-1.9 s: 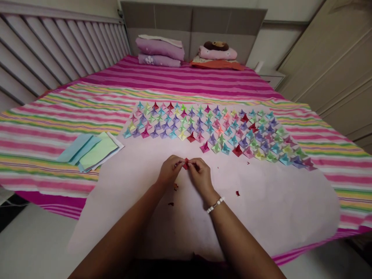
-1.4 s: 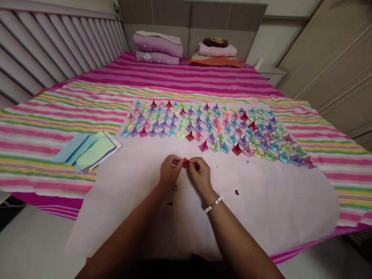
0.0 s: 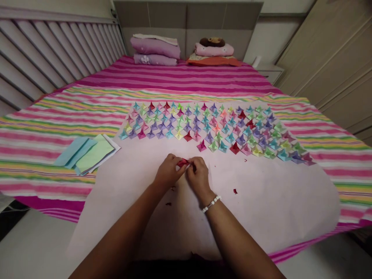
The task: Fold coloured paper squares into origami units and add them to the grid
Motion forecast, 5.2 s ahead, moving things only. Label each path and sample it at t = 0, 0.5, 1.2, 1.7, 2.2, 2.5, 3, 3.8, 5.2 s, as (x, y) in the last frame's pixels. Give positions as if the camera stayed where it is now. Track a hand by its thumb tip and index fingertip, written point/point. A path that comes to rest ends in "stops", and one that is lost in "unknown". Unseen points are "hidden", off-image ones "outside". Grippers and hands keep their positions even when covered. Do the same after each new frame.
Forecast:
dark red origami unit: (183, 163) (183, 163) (190, 145) (191, 146) (192, 145) (193, 144) (200, 145) stops
magenta origami unit: (202, 146) (202, 146) (202, 146) (202, 146) (202, 146) (201, 145) (214, 140) (190, 143) (189, 145)
left hand: (183, 166)/(184, 162) (177, 163)/(179, 164) (190, 148)/(188, 149) (191, 150)/(190, 148) (192, 148)/(190, 150) (192, 149)/(191, 151) (200, 148)/(198, 150) (186, 155)/(186, 148) (190, 150)/(189, 144)
right hand: (192, 167)/(188, 163) (194, 165)/(189, 156) (198, 165)/(195, 155) (198, 164)/(195, 156) (204, 154)/(204, 150) (201, 148)/(200, 147) (220, 146)/(218, 145) (195, 148)/(192, 149) (201, 151)/(201, 146)

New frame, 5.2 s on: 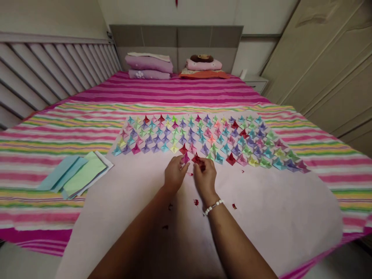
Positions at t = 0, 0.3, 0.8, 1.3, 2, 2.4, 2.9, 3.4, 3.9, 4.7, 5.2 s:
light blue paper square: (60, 172) (60, 172) (60, 172) (66, 170) (40, 164) (88, 175) (175, 201) (170, 218) (164, 223) (161, 225) (167, 232)
left hand: (187, 163)/(185, 158) (158, 172)/(158, 168) (92, 182)/(95, 179) (73, 177)/(68, 173) (35, 173)/(41, 174) (92, 189)/(99, 189) (161, 220)/(165, 205) (159, 220)/(161, 201) (147, 219)/(154, 210) (160, 221)/(171, 223) (171, 231)/(177, 226)
right hand: (198, 164)/(198, 159) (197, 167)/(197, 163) (193, 195)/(191, 192) (194, 193)/(193, 191) (193, 193)/(192, 190) (187, 198)/(187, 193) (167, 213)/(162, 220) (173, 219)/(165, 219) (180, 218)/(172, 213) (167, 225)/(173, 225) (174, 219)/(178, 214)

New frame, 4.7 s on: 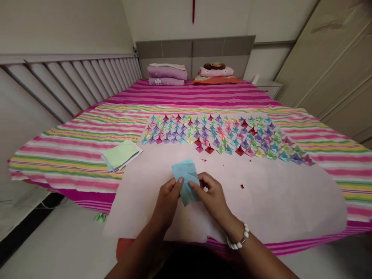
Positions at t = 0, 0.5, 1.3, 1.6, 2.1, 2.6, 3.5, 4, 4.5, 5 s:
light blue paper square: (187, 180) (191, 184) (182, 177) (180, 175) (181, 176) (181, 174) (191, 182) (193, 183) (194, 186) (197, 192)
left hand: (185, 179)/(192, 183) (193, 185)/(196, 187) (187, 180)/(189, 181) (183, 178)/(186, 179) (184, 179)/(189, 181) (189, 184)/(190, 185) (192, 187)/(190, 197) (190, 188)/(183, 186) (191, 187)/(188, 179) (191, 189)/(190, 192)
right hand: (190, 182)/(194, 185) (196, 177)/(197, 178) (195, 193)/(187, 190) (195, 188)/(192, 189) (199, 181)/(202, 185) (196, 182)/(200, 183) (193, 181)/(195, 182) (195, 173)/(195, 176) (196, 173)/(196, 175) (189, 181)/(194, 176)

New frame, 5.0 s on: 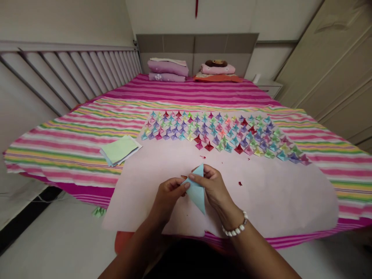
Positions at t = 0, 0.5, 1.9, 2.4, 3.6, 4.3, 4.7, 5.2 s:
light blue paper square: (196, 188) (192, 188) (191, 178) (185, 186) (189, 179) stops
left hand: (191, 184)/(189, 187) (188, 179)/(187, 188) (187, 178)/(191, 182) (185, 185)/(185, 174) (184, 175)/(190, 176) (189, 182)/(188, 183) (186, 182)/(183, 174) (186, 186)/(183, 174)
right hand: (189, 176)/(193, 172) (203, 162)/(198, 174) (189, 182)/(185, 179) (191, 183)/(183, 180) (198, 173)/(193, 172) (190, 180)/(195, 183) (190, 183)/(193, 185) (189, 185)/(191, 185)

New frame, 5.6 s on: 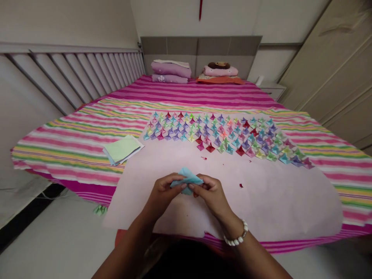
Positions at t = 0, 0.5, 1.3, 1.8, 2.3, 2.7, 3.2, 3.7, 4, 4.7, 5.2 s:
left hand: (187, 185)/(189, 180) (184, 186)/(194, 184) (189, 180)/(180, 166) (185, 178)/(177, 163) (185, 183)/(184, 176) (189, 185)/(189, 175) (189, 182)/(190, 180) (189, 183)/(192, 185) (189, 183)/(185, 187) (189, 181)/(188, 187) (184, 180)/(187, 178)
right hand: (189, 186)/(190, 188) (194, 183)/(193, 186) (190, 181)/(192, 184) (192, 179)/(194, 181) (194, 178)/(195, 180) (192, 180)/(194, 180) (191, 182)/(193, 181) (191, 184)/(193, 182) (193, 181)/(194, 184) (198, 175)/(199, 181) (194, 177)/(196, 184)

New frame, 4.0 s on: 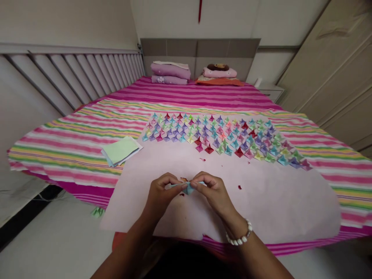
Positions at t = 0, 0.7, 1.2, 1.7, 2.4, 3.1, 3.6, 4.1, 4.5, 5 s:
light blue paper square: (189, 187) (188, 180) (184, 177) (190, 186) (191, 179) (192, 184) (191, 184) (187, 180) (181, 175) (182, 178)
left hand: (187, 185)/(184, 189) (187, 182)/(187, 188) (182, 181)/(185, 180) (185, 189)/(180, 187) (189, 183)/(187, 176) (183, 184)/(190, 185) (186, 189)/(192, 190) (190, 186)/(193, 187) (188, 178)/(186, 178) (189, 179)/(189, 186)
right hand: (192, 183)/(193, 186) (197, 176)/(198, 183) (193, 179)/(194, 186) (192, 180)/(194, 187) (191, 182)/(189, 183) (195, 181)/(191, 178) (195, 183)/(190, 181) (195, 175)/(190, 178) (194, 177)/(191, 182) (191, 179)/(189, 190)

